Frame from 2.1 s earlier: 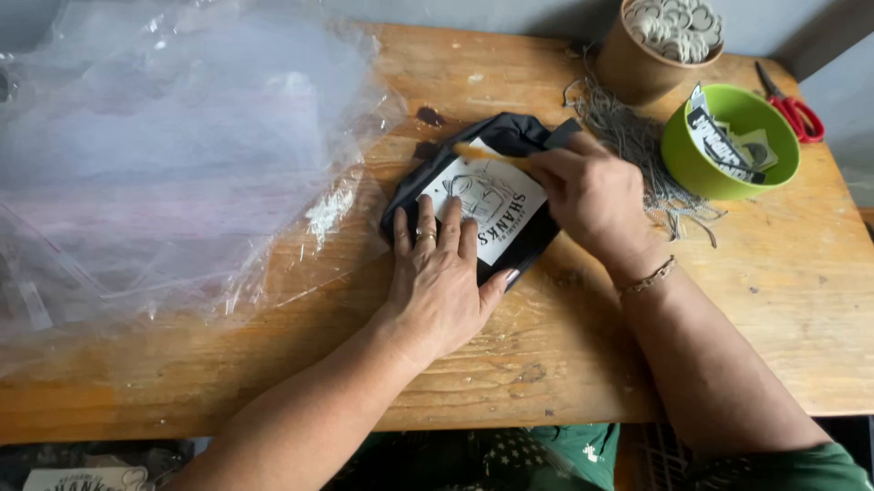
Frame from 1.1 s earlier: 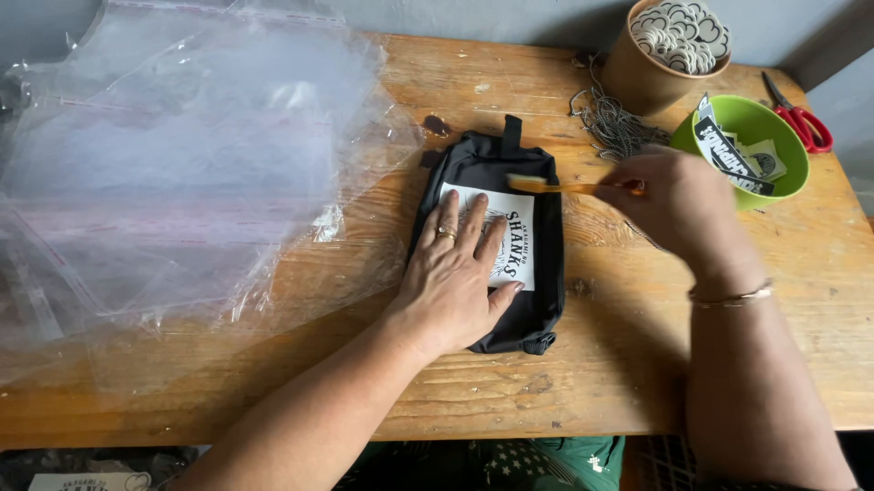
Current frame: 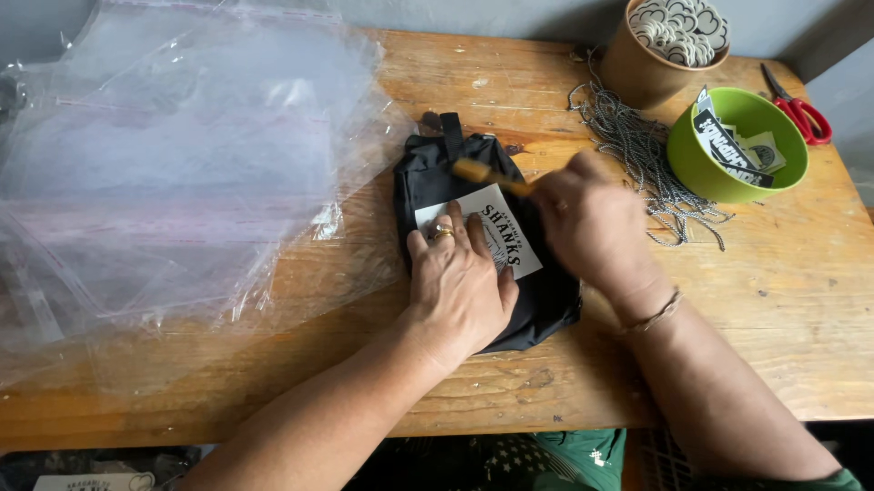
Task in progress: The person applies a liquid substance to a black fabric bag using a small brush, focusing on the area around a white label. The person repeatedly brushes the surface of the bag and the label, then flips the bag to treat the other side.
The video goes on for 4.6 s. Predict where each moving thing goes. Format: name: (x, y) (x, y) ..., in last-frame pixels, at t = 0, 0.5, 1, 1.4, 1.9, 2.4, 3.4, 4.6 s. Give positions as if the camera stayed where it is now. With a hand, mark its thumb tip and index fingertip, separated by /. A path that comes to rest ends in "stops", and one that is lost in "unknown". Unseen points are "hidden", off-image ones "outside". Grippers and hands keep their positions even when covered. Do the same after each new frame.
orange toothbrush: (516, 187) (466, 206) (487, 202) (504, 194) (509, 170) (570, 144) (514, 184) (570, 200)
left hand: (511, 268)/(471, 216) (523, 283)/(484, 219) (516, 273)/(479, 219) (500, 268)/(471, 219) (501, 271)/(476, 222) (506, 274)/(488, 220) (506, 287)/(486, 221) (546, 284)/(460, 226)
right hand: (533, 200)/(540, 196) (497, 222)/(488, 209) (511, 213)/(507, 208) (528, 211)/(527, 204) (534, 182)/(531, 178) (594, 163)/(590, 150) (535, 190)/(531, 185) (598, 205)/(594, 202)

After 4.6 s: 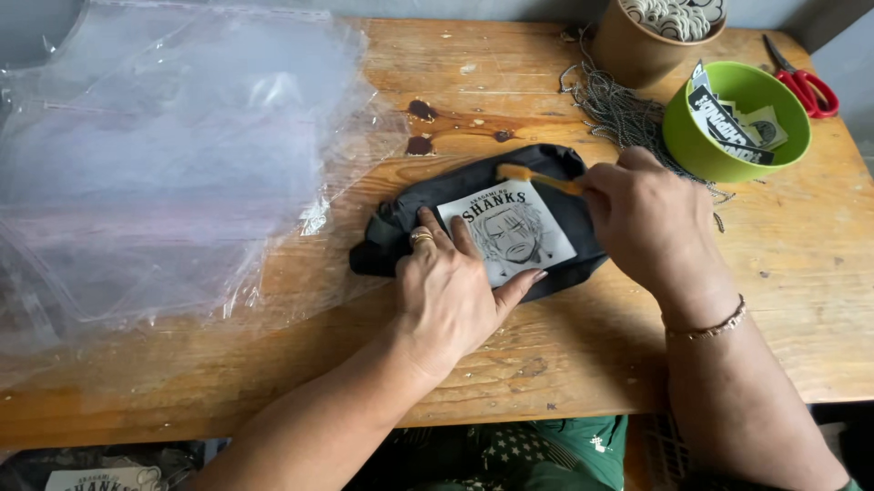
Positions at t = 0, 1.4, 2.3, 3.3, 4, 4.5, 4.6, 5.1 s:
black fabric pouch with white label: (486, 226) (476, 217) (463, 211) (454, 203) stops
orange toothbrush: (560, 184) (483, 208) (492, 181) (605, 212) (569, 165) (573, 182) (579, 165) (520, 181)
left hand: (537, 272)/(450, 216) (536, 279)/(446, 222) (527, 268)/(436, 215) (529, 239)/(493, 157) (526, 240)/(488, 153) (529, 246)/(476, 146) (532, 251)/(474, 141) (531, 259)/(461, 123)
right hand: (588, 188)/(585, 186) (506, 218)/(500, 212) (520, 198)/(511, 187) (648, 216)/(643, 204) (591, 171)/(583, 164) (601, 190)/(588, 178) (601, 179)/(592, 165) (533, 190)/(523, 184)

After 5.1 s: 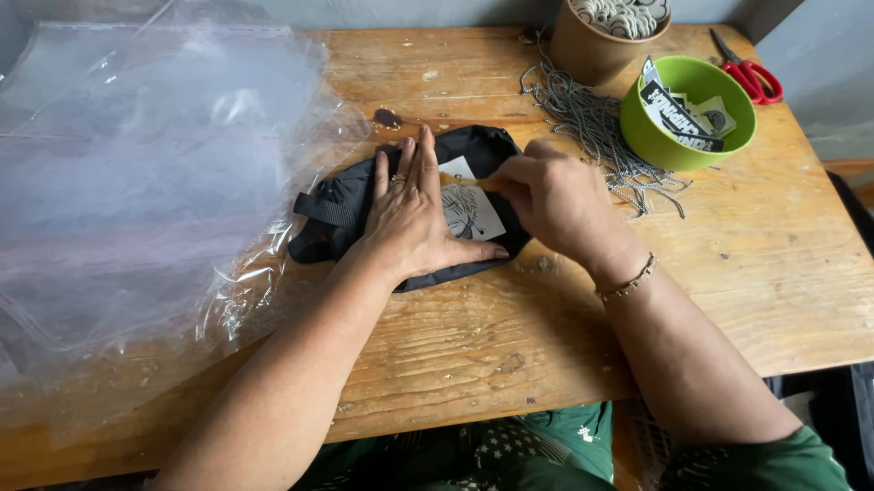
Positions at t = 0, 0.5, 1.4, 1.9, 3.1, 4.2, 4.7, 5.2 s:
black fabric pouch with white label: (422, 207) (420, 208) (419, 203) (420, 207) (442, 204) (446, 206) (438, 195) (444, 188)
orange toothbrush: (485, 183) (528, 154) (541, 172) (533, 157) (538, 235) (574, 191) (541, 199) (543, 170)
left hand: (502, 257)/(423, 129) (501, 254)/(427, 132) (503, 243)/(418, 133) (505, 204)/(404, 148) (494, 269)/(419, 159) (497, 278)/(423, 158) (504, 240)/(405, 154) (485, 246)/(446, 170)
right hand: (498, 190)/(489, 185) (555, 164)/(543, 148) (570, 181)/(560, 174) (559, 169)/(545, 151) (568, 232)/(563, 227) (603, 189)/(590, 180) (566, 202)/(554, 190) (573, 180)/(558, 166)

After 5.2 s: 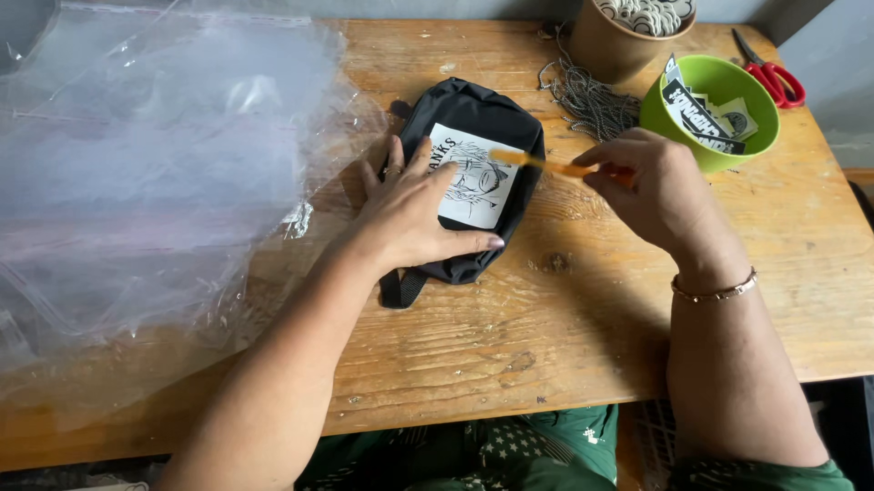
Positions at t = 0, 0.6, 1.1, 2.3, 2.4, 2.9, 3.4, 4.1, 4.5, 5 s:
black fabric pouch with white label: (460, 183) (451, 182) (452, 182) (446, 170) (447, 170) (448, 168) stops
orange toothbrush: (560, 168) (548, 195) (536, 233) (530, 214) (535, 223) (535, 219) (516, 195) (492, 199) (494, 199) (533, 154)
left hand: (501, 243)/(462, 164) (488, 258)/(431, 166) (495, 259)/(432, 162) (475, 161)/(422, 159) (476, 161)/(422, 159) (482, 171)/(423, 159) (495, 229)/(425, 157) (497, 229)/(416, 145) stops
right hand: (590, 180)/(576, 165) (575, 203)/(569, 195) (562, 239)/(554, 228) (555, 215)/(552, 206) (567, 226)/(558, 218) (565, 220)/(554, 208) (537, 205)/(528, 186) (513, 209)/(505, 194) (520, 205)/(502, 193) (555, 175)/(548, 158)

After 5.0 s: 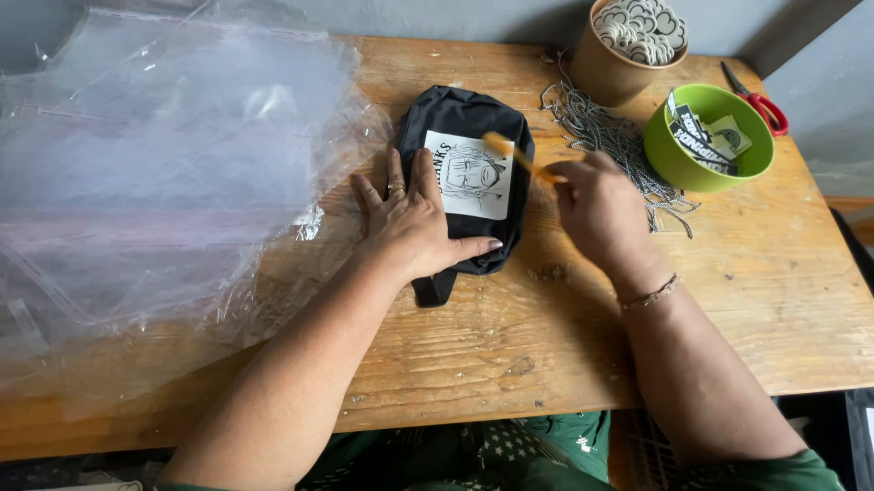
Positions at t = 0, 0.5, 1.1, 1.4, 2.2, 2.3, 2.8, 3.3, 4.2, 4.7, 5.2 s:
black fabric pouch with white label: (462, 181) (463, 180) (465, 185) (465, 185) (467, 192) (462, 194) (470, 121) (475, 201) (474, 206) stops
orange toothbrush: (535, 168) (542, 169) (494, 200) (523, 177) (542, 160) (509, 188) (593, 121) (616, 112) (487, 195) (482, 192) (500, 184)
left hand: (501, 242)/(425, 152) (501, 240)/(426, 152) (501, 248)/(426, 156) (501, 248)/(428, 156) (469, 222)/(432, 170) (452, 203)/(404, 154) (437, 110)/(428, 96) (486, 261)/(501, 196) (484, 233)/(433, 183) (480, 234)/(432, 188) (481, 237)/(434, 176)
right hand: (556, 188)/(550, 172) (561, 188)/(554, 172) (513, 215)/(505, 202) (543, 192)/(535, 179) (560, 179)/(556, 165) (529, 199)/(523, 190) (615, 145)/(609, 125) (638, 138)/(636, 118) (508, 210)/(499, 201) (502, 204)/(492, 198) (510, 196)/(511, 190)

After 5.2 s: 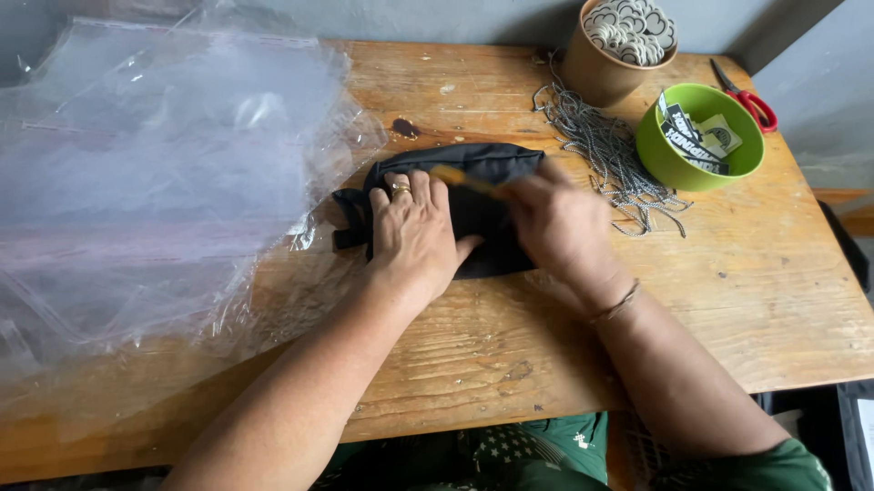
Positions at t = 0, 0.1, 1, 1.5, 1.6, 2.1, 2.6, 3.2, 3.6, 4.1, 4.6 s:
black fabric pouch with white label: (464, 211) (468, 212) (465, 212) (472, 218) (473, 219) (466, 216) (453, 195) (443, 200) (450, 201) stops
orange toothbrush: (494, 190) (544, 172) (465, 179) (454, 192) (514, 180) (533, 165) (547, 155) (498, 157) (578, 174) (568, 163) (569, 164)
left hand: (477, 242)/(428, 182) (477, 240)/(425, 173) (447, 200)/(402, 140) (454, 203)/(406, 139) (455, 205)/(418, 141) (452, 201)/(440, 175) (477, 216)/(413, 169) (493, 235)/(428, 169) (491, 237)/(428, 169) stops
right hand: (505, 201)/(506, 195) (557, 185)/(561, 173) (490, 201)/(475, 188) (478, 210)/(459, 198) (522, 189)/(517, 184) (546, 188)/(549, 180) (562, 172)/(563, 163) (509, 166)/(510, 160) (599, 187)/(600, 177) (585, 174)/(587, 163) (584, 173)/(590, 163)

